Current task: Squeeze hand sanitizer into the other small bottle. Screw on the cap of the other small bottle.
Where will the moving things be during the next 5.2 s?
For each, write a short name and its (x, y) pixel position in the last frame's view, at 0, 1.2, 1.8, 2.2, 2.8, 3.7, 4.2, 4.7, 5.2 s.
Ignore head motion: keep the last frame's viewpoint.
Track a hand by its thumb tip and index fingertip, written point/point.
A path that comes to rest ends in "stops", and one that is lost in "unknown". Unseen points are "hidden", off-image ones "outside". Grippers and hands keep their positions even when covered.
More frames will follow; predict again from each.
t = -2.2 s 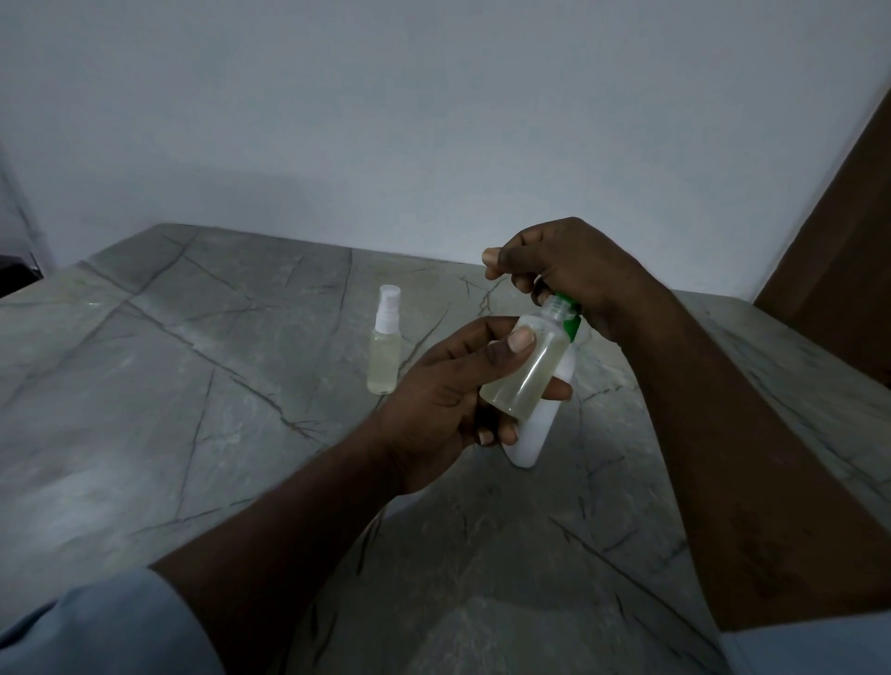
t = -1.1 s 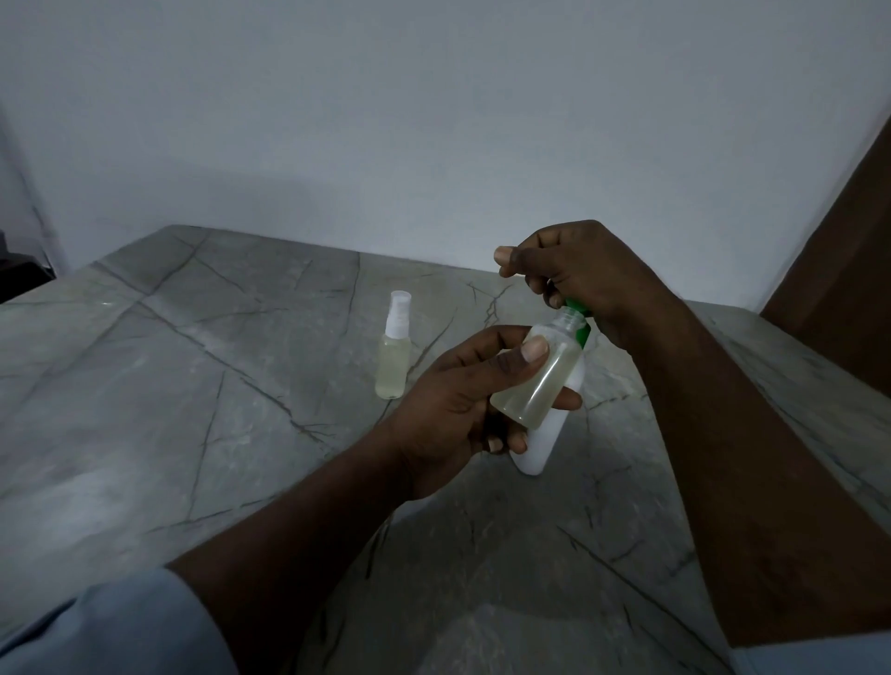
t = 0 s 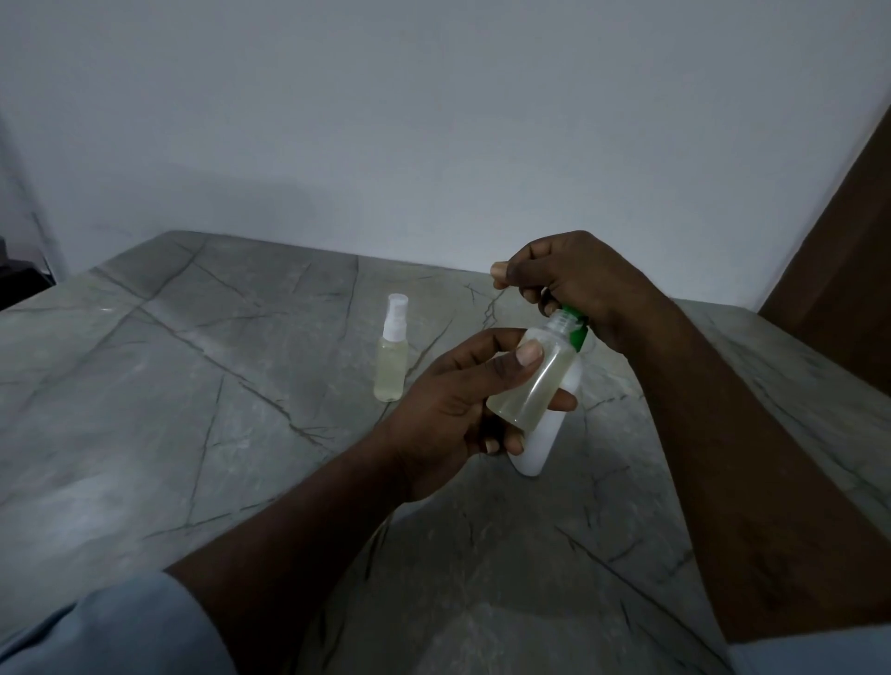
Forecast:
small clear plastic bottle: (533, 377) (529, 376) (513, 372) (510, 372) (489, 367) (473, 382) stops
blue spray cap with tube: hidden hidden (498, 442) (498, 442) (498, 442) (498, 442) (498, 442) (503, 434) (522, 395)
white and green Dettol pump bottle: (548, 411) (548, 408) (553, 403) (551, 407) (546, 376) (540, 375) (531, 383) (521, 374) (521, 374)
left hand: (532, 350)/(555, 351) (527, 360)/(549, 361) (527, 376)/(509, 342) (528, 373)/(509, 336) (523, 368)/(490, 338) (494, 393)/(474, 357) stops
right hand: (497, 271)/(500, 285) (515, 209)/(518, 249) (620, 215)/(573, 269) (560, 346)/(556, 323) (530, 366)/(552, 334) (524, 380)/(569, 356) (517, 409)/(552, 431) (502, 431)/(534, 445) (528, 404)/(538, 398)

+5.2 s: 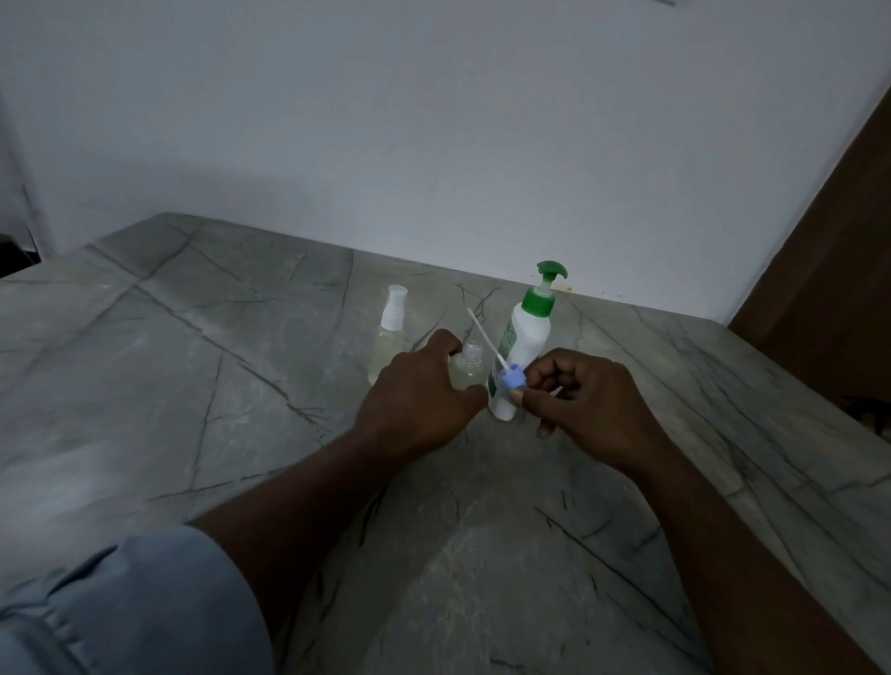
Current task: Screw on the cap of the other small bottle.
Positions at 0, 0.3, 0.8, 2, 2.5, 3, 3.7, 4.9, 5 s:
small clear plastic bottle: (468, 373) (469, 375) (473, 379) (491, 394) stops
blue spray cap with tube: (514, 377) (520, 360) (578, 337) (556, 344) (511, 362) stops
left hand: (486, 383)/(465, 350) (489, 385)/(468, 350) (494, 390)/(474, 357) (517, 412)/(499, 367) (520, 408)/(498, 379) stops
right hand: (514, 394)/(524, 389) (525, 377)/(540, 364) (596, 330)/(595, 327) (582, 330)/(577, 319) (518, 366)/(517, 345) (510, 367)/(517, 372) (511, 374)/(515, 358) (500, 376)/(515, 365) (503, 373)/(514, 353)

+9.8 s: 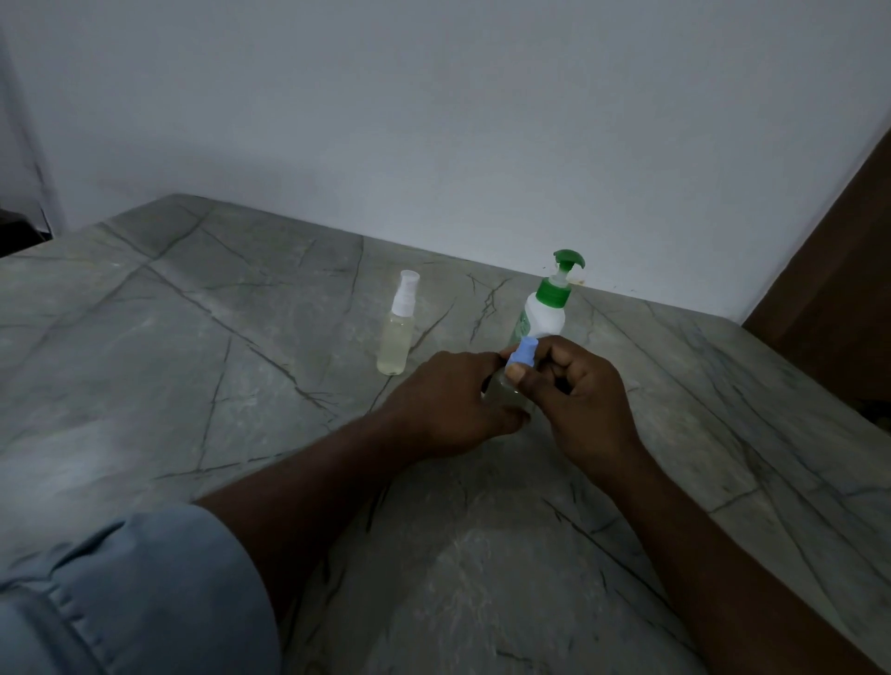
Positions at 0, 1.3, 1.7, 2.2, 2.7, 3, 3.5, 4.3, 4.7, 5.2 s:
small clear plastic bottle: (503, 392) (467, 351) (466, 347) stops
blue spray cap with tube: (523, 353) (473, 315) stops
white and green Dettol pump bottle: (540, 327) (540, 327) (540, 327) (538, 344) (539, 344) (546, 353) (545, 356) (542, 358) (544, 357) (550, 360)
left hand: (527, 411)/(520, 377) (476, 360)/(458, 310) (477, 351)/(451, 301) (489, 327)/(435, 252) (516, 384)/(503, 299) (531, 407)/(521, 328) (511, 382)/(497, 359) (515, 385)/(502, 362) stops
right hand: (514, 362)/(512, 357) (487, 386)/(486, 354) (529, 356)/(533, 364) (536, 349)/(567, 317) (521, 368)/(559, 297) (520, 366)/(552, 310) (519, 360)/(554, 328) (580, 303)/(581, 272) (579, 301)/(569, 269) (579, 305)/(565, 271)

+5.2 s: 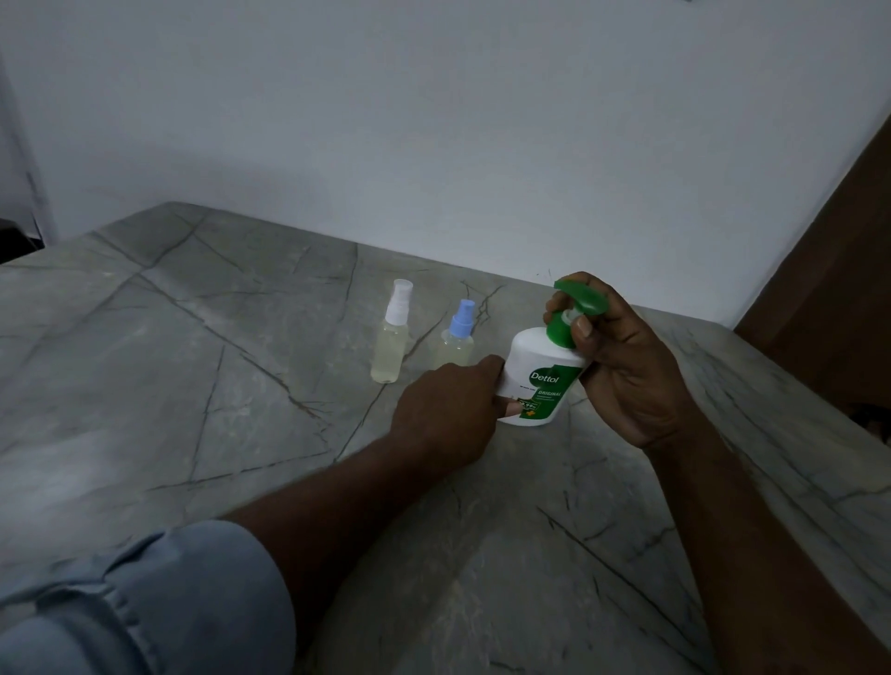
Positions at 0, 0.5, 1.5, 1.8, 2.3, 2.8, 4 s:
white and green Dettol pump bottle: (539, 373) (539, 371) (545, 375) (537, 368) (532, 358) stops
left hand: (510, 395)/(497, 374) (516, 395)/(497, 378) (525, 394)/(508, 367) (519, 387)/(500, 368) (499, 387)/(482, 371) (499, 391)/(482, 374) (496, 400)/(476, 403)
right hand: (569, 315)/(556, 281) (573, 313)/(565, 277) (598, 289)/(565, 281) (535, 348)/(545, 301) (522, 371)/(554, 312) (523, 372)/(556, 312) (534, 360)/(579, 315)

